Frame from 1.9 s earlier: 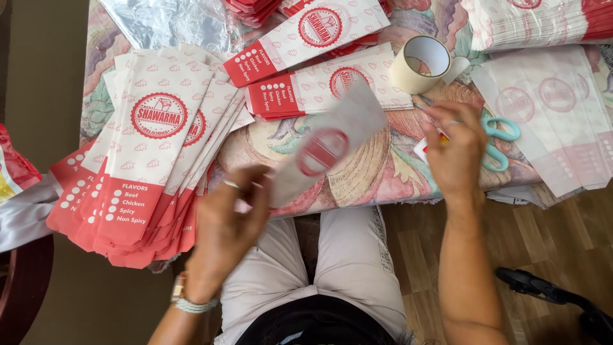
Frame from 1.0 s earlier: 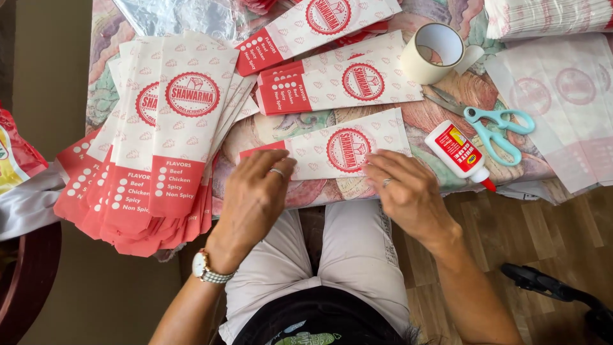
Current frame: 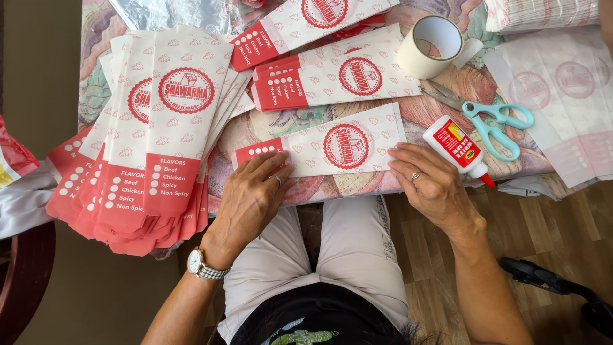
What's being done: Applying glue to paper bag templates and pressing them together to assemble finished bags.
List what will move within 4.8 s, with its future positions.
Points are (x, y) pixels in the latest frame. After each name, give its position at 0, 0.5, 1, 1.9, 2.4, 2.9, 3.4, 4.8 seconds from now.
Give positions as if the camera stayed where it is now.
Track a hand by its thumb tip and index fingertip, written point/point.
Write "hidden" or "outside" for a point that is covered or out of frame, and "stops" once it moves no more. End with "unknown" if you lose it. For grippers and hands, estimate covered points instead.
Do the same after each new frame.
red and white shawarma paper bag: (323, 149) (328, 145) (339, 149) (330, 148) (333, 151) (326, 151) (324, 143) (321, 141)
red and white shawarma paper bag: hidden hidden hidden hidden hidden (415, 113) (513, 102) hidden
thin bunch of shawarma paper bags: (310, 20) (310, 20) (310, 20) (310, 20) (310, 20) (310, 20) (310, 20) (307, 2)
left hand: (290, 178)/(290, 176) (290, 172)/(289, 166) (285, 156)/(283, 157) (298, 179)/(290, 151) (302, 185)/(297, 138) (290, 183)/(285, 147) (290, 176)/(283, 154) (308, 176)/(299, 154)
right hand: (394, 166)/(389, 164) (398, 154)/(391, 150) (436, 142)/(425, 131) (399, 163)/(398, 163) (411, 155)/(409, 156) (428, 144)/(428, 142) (609, 122)/outside (334, 30)/(334, 16)

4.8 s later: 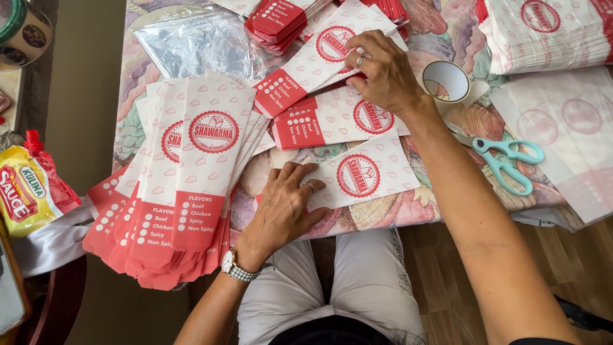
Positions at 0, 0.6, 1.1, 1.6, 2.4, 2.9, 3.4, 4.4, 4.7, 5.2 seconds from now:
red and white shawarma paper bag: (340, 179) (340, 180) (341, 180) (340, 180) (350, 185) (348, 189) (348, 190) (349, 193) stops
thin bunch of shawarma paper bags: (326, 54) (331, 51) (355, 28) (322, 11) hidden hidden hidden hidden hidden hidden
left hand: (327, 212)/(319, 191) (327, 212)/(319, 190) (328, 212)/(319, 190) (327, 212)/(318, 191) (323, 219)/(321, 209) (313, 218)/(312, 219) (312, 216)/(311, 217) (314, 217)/(316, 222) (316, 220)/(315, 224) (327, 217)/(317, 222)
right hand: (350, 76)/(351, 65) (352, 66)/(352, 63) (379, 15)/(375, 27) (335, 26)/(345, 5) (412, 200)/(407, 199) (414, 204)/(409, 202) (414, 207)/(412, 208) (417, 212)/(414, 213) (415, 213)/(413, 213) (439, 199)/(437, 198)

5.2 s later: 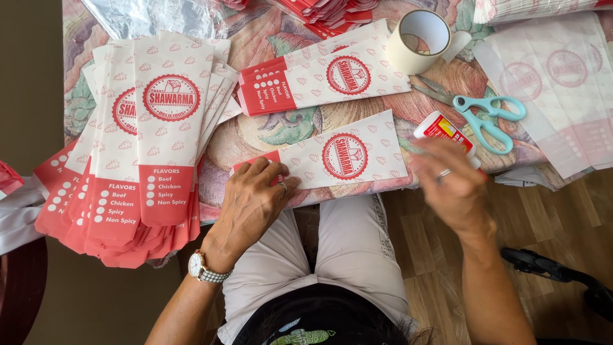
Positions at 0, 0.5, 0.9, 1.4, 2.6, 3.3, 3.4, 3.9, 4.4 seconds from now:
white glue bottle with red cap: (446, 136) (462, 141) (508, 172) (466, 176) (319, 180) (322, 227) (329, 226) (374, 220) (404, 218)
left hand: (297, 185)/(288, 191) (302, 184)/(294, 178) (304, 185)/(288, 192) (295, 162)/(286, 161) (290, 159)/(287, 157) (294, 204)/(300, 193) (294, 202)/(304, 191) (292, 205)/(302, 187) (289, 212)/(259, 185)
right hand: (413, 160)/(411, 159) (455, 148)/(474, 136) (508, 175)/(541, 167) (458, 178)/(492, 172) (325, 182)/(361, 155) (325, 225)/(324, 179) (332, 223)/(331, 181) (381, 211)/(373, 174) (410, 208)/(405, 176)

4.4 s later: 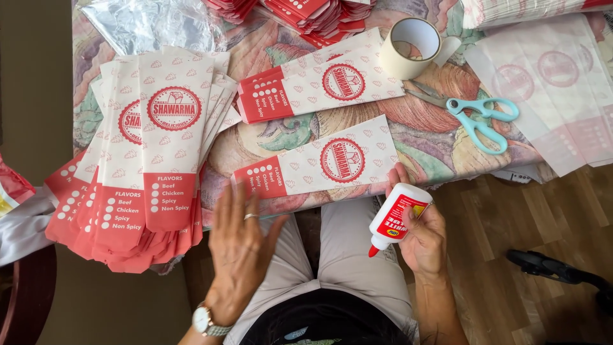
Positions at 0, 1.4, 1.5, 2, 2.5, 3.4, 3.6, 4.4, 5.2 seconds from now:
white glue bottle with red cap: (398, 217) (444, 131) (444, 131) (444, 131) (498, 140) (381, 170) (337, 179) (420, 164) (466, 161)
red and white shawarma paper bag: (318, 164) (318, 87) stops
red and white shawarma paper bag: (172, 139) (315, 150) (316, 153) (321, 157) (322, 160) (321, 157) (317, 154) (319, 159) (323, 162)
left hand: (289, 216)/(259, 190) (206, 159)/(188, 140) (240, 164)/(239, 151) (295, 182)/(295, 175) (285, 168)/(276, 178) (280, 156)/(280, 156) (282, 156)/(281, 155) (279, 162)/(276, 162) (283, 161)/(270, 163)
right hand: (405, 208)/(399, 177) (354, 168)/(348, 168) (349, 181)/(350, 174) (408, 153)/(408, 153) (468, 147)/(510, 130) (371, 175)/(397, 162) (327, 189)/(350, 173) (438, 167)/(438, 146) (456, 155)/(489, 148)

